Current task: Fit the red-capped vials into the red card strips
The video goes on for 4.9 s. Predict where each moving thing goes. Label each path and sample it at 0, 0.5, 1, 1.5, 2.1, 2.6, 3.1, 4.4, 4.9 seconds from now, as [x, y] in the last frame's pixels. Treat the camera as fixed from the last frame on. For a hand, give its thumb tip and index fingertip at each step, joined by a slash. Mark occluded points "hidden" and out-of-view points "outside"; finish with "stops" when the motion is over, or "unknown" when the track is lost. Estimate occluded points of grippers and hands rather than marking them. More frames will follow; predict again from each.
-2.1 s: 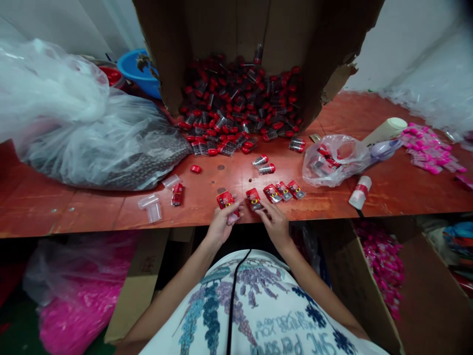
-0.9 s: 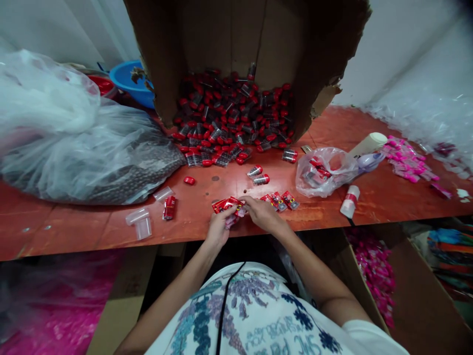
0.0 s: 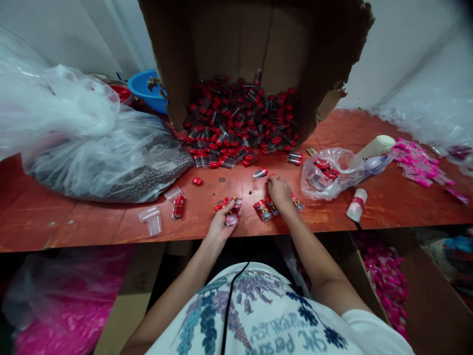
bunch of red card packets: [227, 207] [227, 205] [229, 204] [233, 205] [235, 206] [239, 205] [249, 210] [227, 203] [224, 206]
red-capped vial: [271, 181] [254, 205] [251, 209] [253, 212] [256, 212] [254, 211] [260, 215] hidden hidden
left hand: [236, 202]/[234, 201] [237, 201]/[234, 200] [244, 206]/[240, 202] [249, 213]/[245, 206] [251, 215]/[245, 199] [255, 215]/[252, 208] [264, 219]/[261, 213] [236, 205]/[231, 202] [233, 203]/[229, 203]
right hand: [268, 182]/[268, 178] [252, 212]/[253, 199] [253, 216]/[253, 204] [253, 218]/[254, 209] [254, 218]/[255, 210] [257, 223]/[257, 208] [265, 222]/[264, 213] [257, 176]/[259, 173] [263, 181]/[262, 170]

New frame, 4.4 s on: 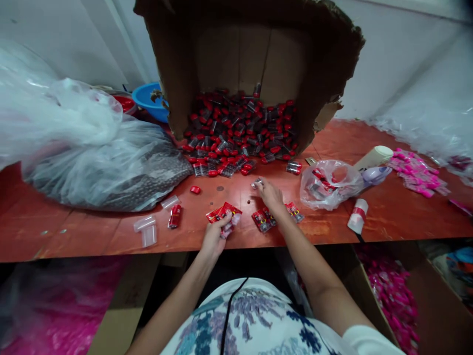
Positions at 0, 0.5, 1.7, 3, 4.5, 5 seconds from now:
bunch of red card packets: [224, 214] [221, 218] [225, 215] [227, 218] [227, 221] [228, 222]
red-capped vial: [257, 184] [262, 186] [252, 224] [251, 231] [251, 231] [253, 227]
left hand: [233, 216]/[229, 213] [231, 214]/[227, 214] [243, 219]/[237, 214] [243, 220]/[235, 214] [242, 227]/[238, 218] [243, 227]/[240, 220]
right hand: [255, 186]/[257, 183] [262, 191]/[261, 179] [250, 233]/[250, 217] [252, 238]/[249, 225] [254, 236]/[251, 225] [256, 235]/[256, 222]

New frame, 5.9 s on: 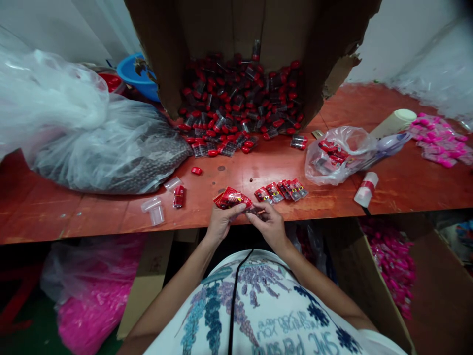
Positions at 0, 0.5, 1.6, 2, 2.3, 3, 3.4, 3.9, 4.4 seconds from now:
left hand: [246, 205]/[240, 199] [240, 198]/[236, 197] [240, 196]/[236, 195] [244, 200]/[239, 196] [241, 197]/[235, 195] [246, 205]/[240, 200] [249, 209]/[243, 202] [243, 204]/[241, 199] [246, 203]/[244, 197]
right hand: [250, 216]/[251, 207] [250, 216]/[249, 201] [250, 216]/[252, 198] [250, 217]/[250, 201] [251, 216]/[251, 202] [252, 215]/[250, 205] [255, 215]/[252, 204] [257, 210]/[254, 201] [259, 207]/[257, 198]

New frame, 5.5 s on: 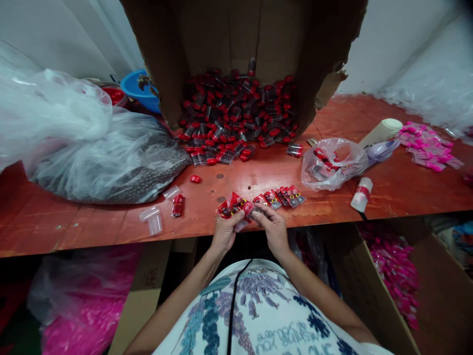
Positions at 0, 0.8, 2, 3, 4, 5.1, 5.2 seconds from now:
bunch of red card packets: [231, 206] [203, 205] [193, 219] [192, 213] hidden [187, 211] [191, 205]
red-capped vial: [251, 209] [243, 203] [216, 192] stops
left hand: [245, 212]/[241, 205] [214, 206]/[214, 204] [207, 217]/[206, 211] [201, 211]/[200, 202] unknown
right hand: [255, 213]/[253, 204] [236, 210]/[237, 196] [197, 208]/[205, 210] [189, 181]/[199, 191] [193, 191]/[200, 198] [139, 105]/[114, 81] [180, 144]/[171, 140]

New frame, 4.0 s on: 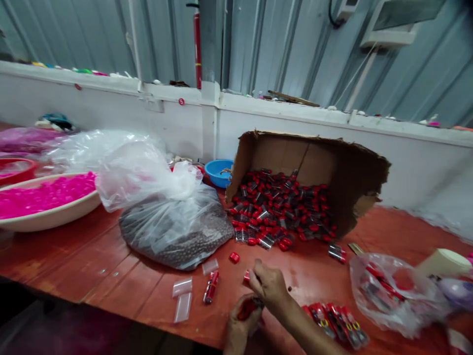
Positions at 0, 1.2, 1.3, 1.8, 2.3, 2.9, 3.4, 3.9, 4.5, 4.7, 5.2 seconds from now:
bunch of red card packets: hidden [243, 299] [243, 291] [241, 290] [246, 294] [249, 295] [257, 309] [267, 318] [264, 308] [269, 319] [256, 307]
red-capped vial: hidden hidden hidden [244, 255] [259, 280] [259, 287] [274, 303] [285, 317] [292, 313] [293, 313] [285, 317]
right hand: [253, 274]/[255, 286] [247, 197]/[241, 183] [249, 223]/[242, 217] [243, 262]/[240, 253] [259, 286]/[254, 273] [258, 317]/[254, 276] [272, 334]/[270, 281] [283, 339]/[282, 305] [286, 329]/[282, 307] [290, 333]/[283, 315] [287, 330]/[285, 302]

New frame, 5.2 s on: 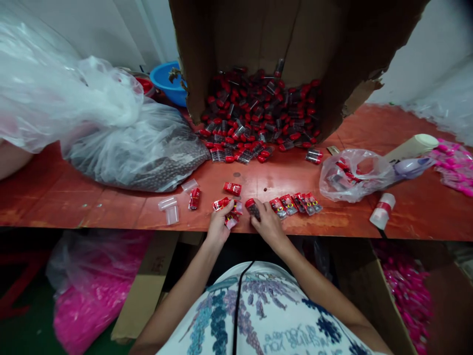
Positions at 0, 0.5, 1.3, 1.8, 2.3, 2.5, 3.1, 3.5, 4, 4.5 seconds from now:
bunch of red card packets: [225, 207] [228, 205] [232, 202] [241, 205] [249, 208] [255, 211] [252, 210] [229, 209] [229, 198] [211, 204]
red-capped vial: [253, 208] [255, 210] [257, 210] [257, 213] [265, 214] [269, 214] [267, 216] [243, 217] hidden hidden
left hand: [235, 201]/[233, 202] [240, 201]/[237, 200] [244, 201]/[240, 201] [256, 214]/[252, 209] [265, 215]/[261, 209] [270, 218]/[266, 214] [264, 213]/[259, 210] [244, 209]/[240, 206] [239, 199]/[235, 195] [221, 202]/[218, 199]
right hand: [254, 215]/[254, 199] [256, 219]/[256, 205] [257, 219]/[256, 206] [256, 222]/[257, 205] [264, 226]/[265, 206] [268, 225]/[268, 213] [267, 220]/[266, 212] [252, 212]/[244, 201] [259, 189]/[254, 190] [231, 182]/[229, 181]

